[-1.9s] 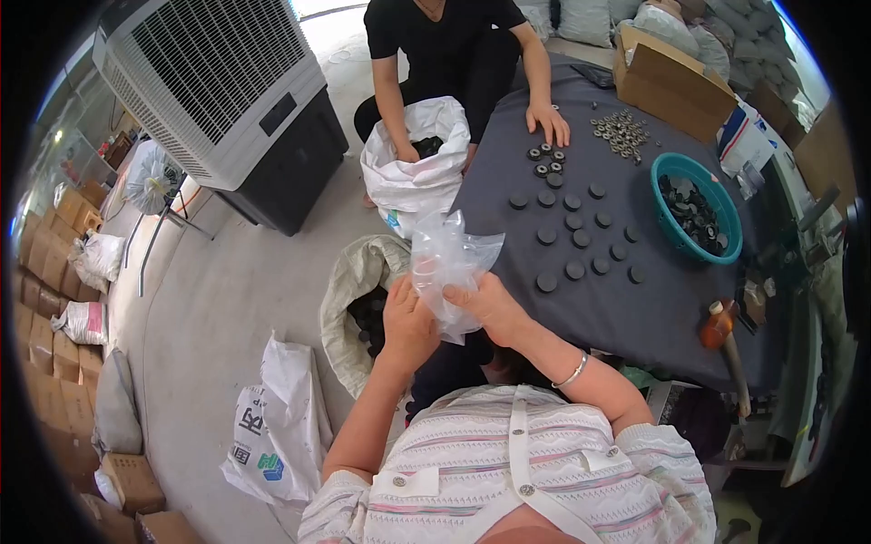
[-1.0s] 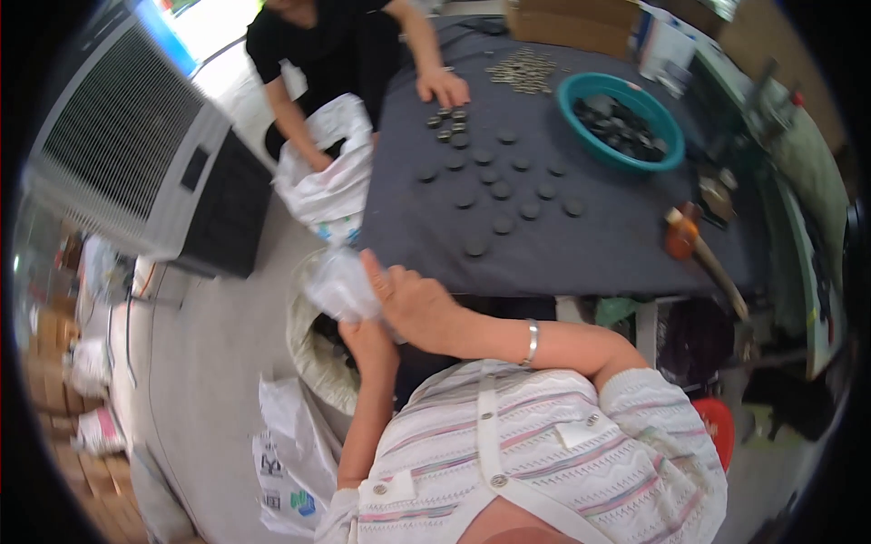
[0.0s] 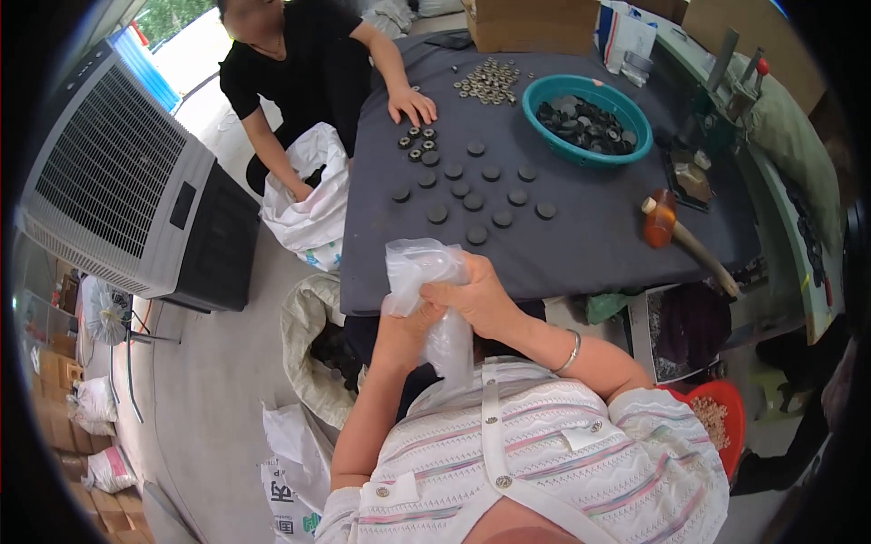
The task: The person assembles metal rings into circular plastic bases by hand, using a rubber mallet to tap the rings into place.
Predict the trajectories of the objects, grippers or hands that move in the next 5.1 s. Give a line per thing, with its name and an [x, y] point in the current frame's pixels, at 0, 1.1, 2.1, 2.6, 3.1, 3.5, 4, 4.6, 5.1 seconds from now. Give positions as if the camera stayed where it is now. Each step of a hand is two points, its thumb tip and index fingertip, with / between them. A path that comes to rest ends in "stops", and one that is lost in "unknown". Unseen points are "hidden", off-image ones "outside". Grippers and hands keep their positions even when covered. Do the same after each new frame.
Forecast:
clear plastic bags: [429, 292] [351, 199] [337, 160] [325, 203] [335, 200] [334, 153] [281, 126] [307, 116] [299, 105]
left hand: [445, 304]/[433, 273] [350, 222]/[343, 201] [343, 178]/[337, 164] [358, 229]/[343, 216] [345, 213]/[338, 206] [335, 158]/[333, 155] [302, 124]/[296, 122] [311, 118]/[311, 117] [303, 119]/[281, 128]
right hand: [422, 290]/[421, 277] [568, 216]/[565, 206] [570, 242]/[568, 235] [566, 227]/[569, 220] [568, 231]/[569, 219] [568, 244]/[569, 233] [577, 250]/[579, 239] [561, 249]/[561, 237] [558, 248]/[559, 237]

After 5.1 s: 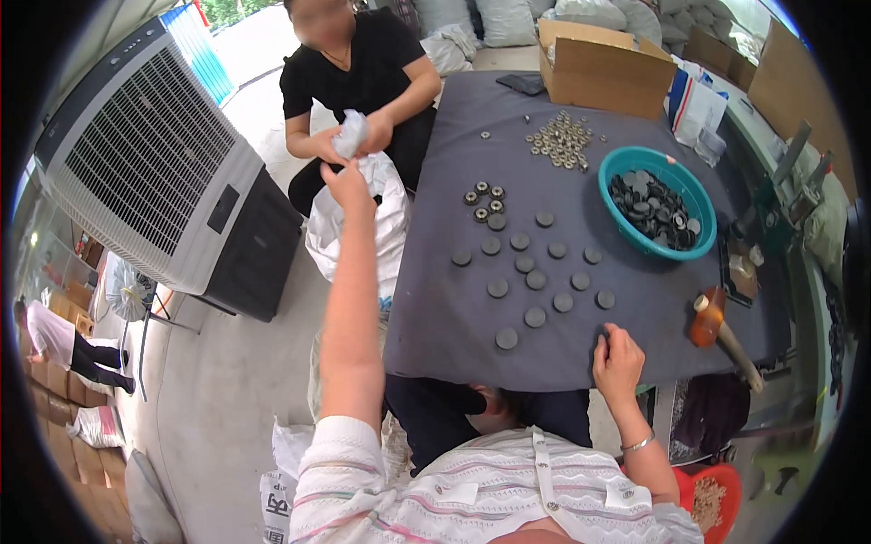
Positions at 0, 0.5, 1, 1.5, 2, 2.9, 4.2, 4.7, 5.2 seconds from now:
orange rubber mallet with wooden handle: [720, 333] [720, 333] [720, 333] [723, 330] [702, 339] [537, 233] [543, 177] [575, 197] [675, 303]
left hand: [353, 153]/[328, 157] [223, 81]/[219, 20] unknown
right hand: [605, 338]/[609, 328] [604, 340]/[610, 330] [605, 336]/[612, 326] [729, 337]/[738, 313] [697, 367]/[705, 357] [560, 256]/[543, 219] [559, 211]/[550, 159] [583, 225]/[581, 183] [674, 325]/[677, 291]

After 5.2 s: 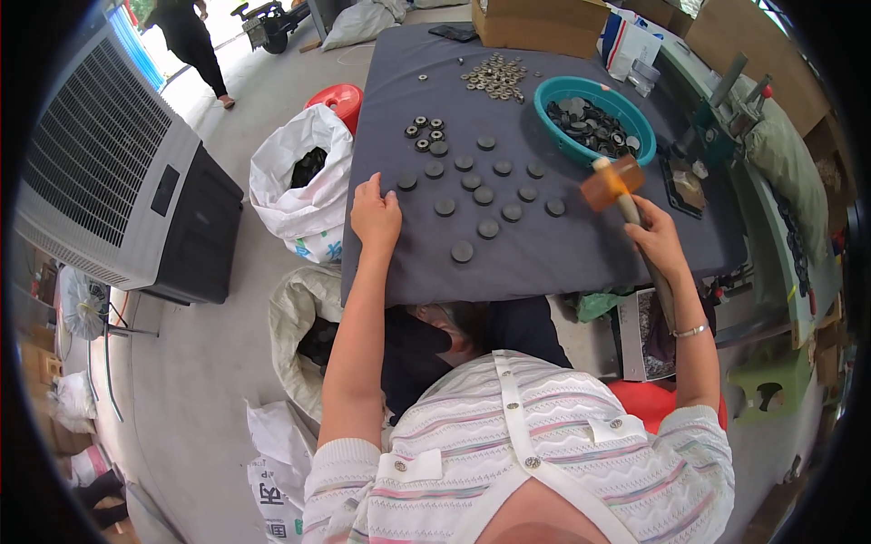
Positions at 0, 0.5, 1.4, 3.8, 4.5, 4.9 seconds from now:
orange rubber mallet with wooden handle: [625, 204] [648, 227] [655, 234] stops
black plastic disc: [445, 205] [445, 205] [445, 205] [441, 203] [455, 224] hidden
black plastic disc: [487, 228] [487, 228] [487, 228] [498, 227] [540, 233] hidden
black plastic disc: [461, 250] [461, 250] [457, 246] hidden [445, 239] hidden
left hand: [389, 191]/[378, 175] [399, 188]/[391, 182] [463, 253]/[450, 235] [450, 210]/[434, 191] [442, 209]/[451, 201] [472, 209]/[468, 197]
right hand: [627, 227]/[625, 197] [636, 228]/[644, 210] [514, 218]/[510, 184] [489, 239]/[495, 219] [533, 244]/[532, 223] [550, 221]/[549, 217]

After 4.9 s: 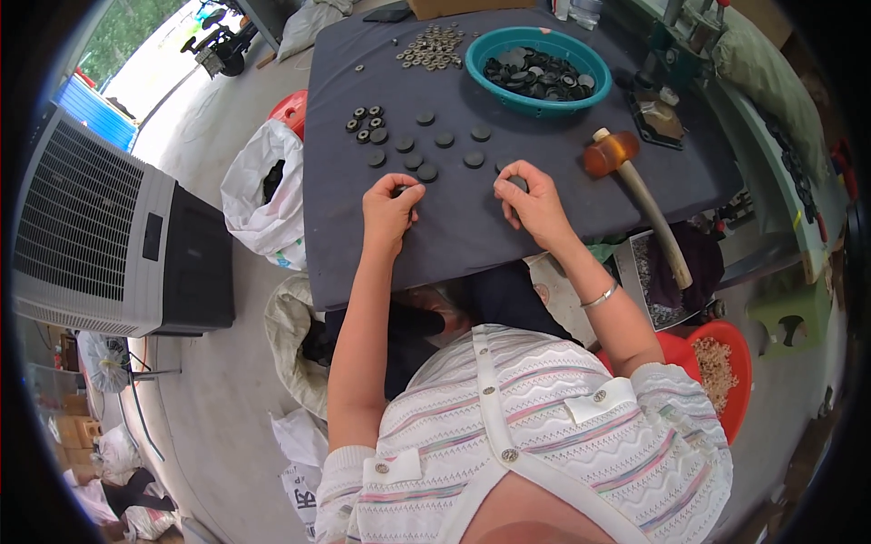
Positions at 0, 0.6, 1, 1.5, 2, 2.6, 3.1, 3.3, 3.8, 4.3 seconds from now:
black plastic disc: [426, 173] [431, 175] [424, 201] [400, 247] hidden hidden hidden hidden hidden hidden
black plastic disc: [504, 166] [504, 168] [474, 193] [409, 242] hidden hidden hidden hidden hidden hidden
left hand: [421, 189]/[416, 179] [434, 185]/[428, 164] [422, 207]/[423, 187] [382, 242]/[406, 227] [294, 358]/[301, 346] [339, 220]/[326, 204] [426, 171]/[411, 161] [421, 172]/[408, 160] [417, 152]/[404, 147] [431, 126]/[421, 122]
right hand: [499, 185]/[499, 181] [501, 180]/[510, 166] [472, 211]/[465, 181] [427, 249]/[410, 230] [295, 339]/[298, 332] [467, 153]/[478, 138] [474, 135]/[482, 127] [472, 139]/[476, 131] [439, 148]/[441, 139] [452, 143]/[458, 132]

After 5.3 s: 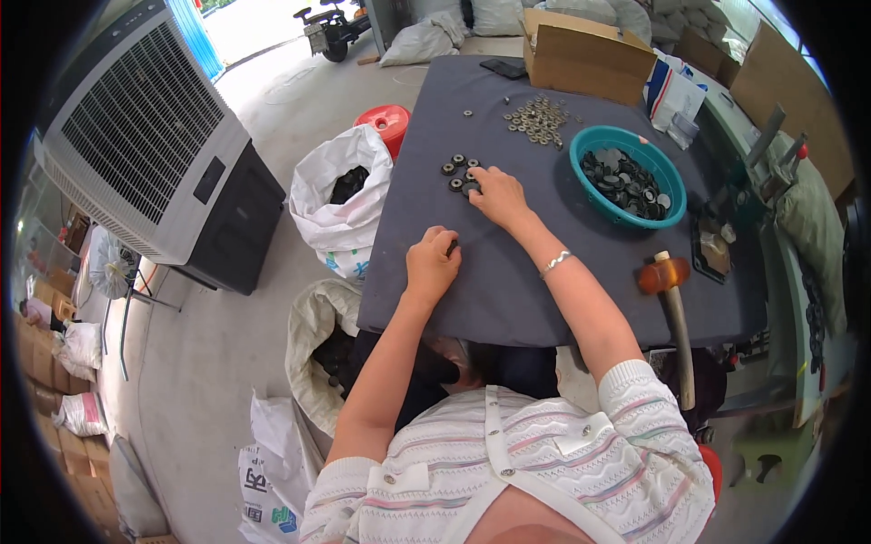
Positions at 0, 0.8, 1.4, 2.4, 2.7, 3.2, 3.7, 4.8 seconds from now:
black plastic disc: [450, 246] [450, 240] [417, 234] hidden hidden hidden hidden hidden
black plastic disc: [471, 189] [460, 192] [457, 221] hidden hidden hidden hidden hidden
black plastic base with metal ring: hidden hidden hidden hidden hidden hidden [473, 174] [518, 242]
black plastic base with metal ring: [474, 163] [474, 163] [474, 163] [474, 163] [474, 163] [473, 165] hidden [530, 258]
black plastic base with metal ring: [472, 175] [472, 175] [472, 175] [472, 175] [472, 175] hidden hidden [516, 270]
black plastic base with metal ring: [456, 184] [456, 184] [456, 184] [456, 184] [456, 184] hidden hidden [495, 270]
left hand: [457, 249]/[456, 239] [456, 242]/[452, 231] [427, 229]/[424, 223] [313, 315]/[308, 307] [422, 241]/[404, 218] [475, 175]/[457, 151] [488, 189]/[482, 169] [501, 272]/[507, 245]
right hand: [477, 192]/[476, 179] [470, 199]/[469, 182] [457, 232]/[448, 221] [399, 311]/[392, 306] [504, 290]/[501, 283] [573, 280]/[575, 275] [569, 280]/[572, 273] [649, 326]/[651, 316]

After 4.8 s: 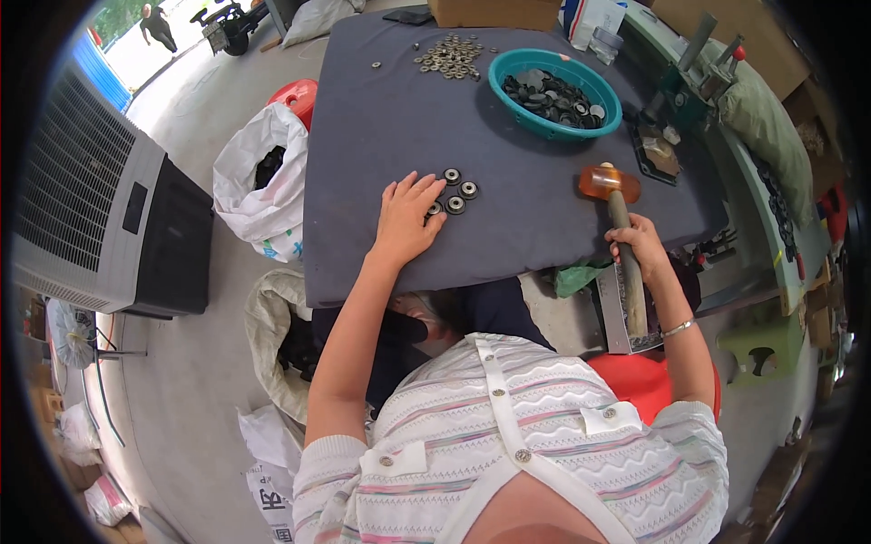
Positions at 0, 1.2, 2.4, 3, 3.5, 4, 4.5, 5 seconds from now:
orange rubber mallet with wooden handle: [616, 207] [461, 158] [515, 165] [640, 194] [632, 195] stops
handful of black plastic caps: hidden hidden hidden hidden hidden [532, 104] [551, 82] [445, 233]
left hand: [442, 211]/[441, 181] [378, 166]/[390, 161] [386, 168]/[386, 158] [442, 200]/[430, 168] [416, 183]/[412, 165] [409, 182]/[407, 167] [392, 176]/[391, 164] [414, 196]/[446, 198]
right hand: [611, 234]/[610, 224] [505, 208]/[475, 151] [525, 197]/[516, 149] [618, 206]/[626, 197] [555, 127]/[557, 112] [535, 119]/[535, 110] [541, 89]/[546, 85] [451, 224]/[431, 198]

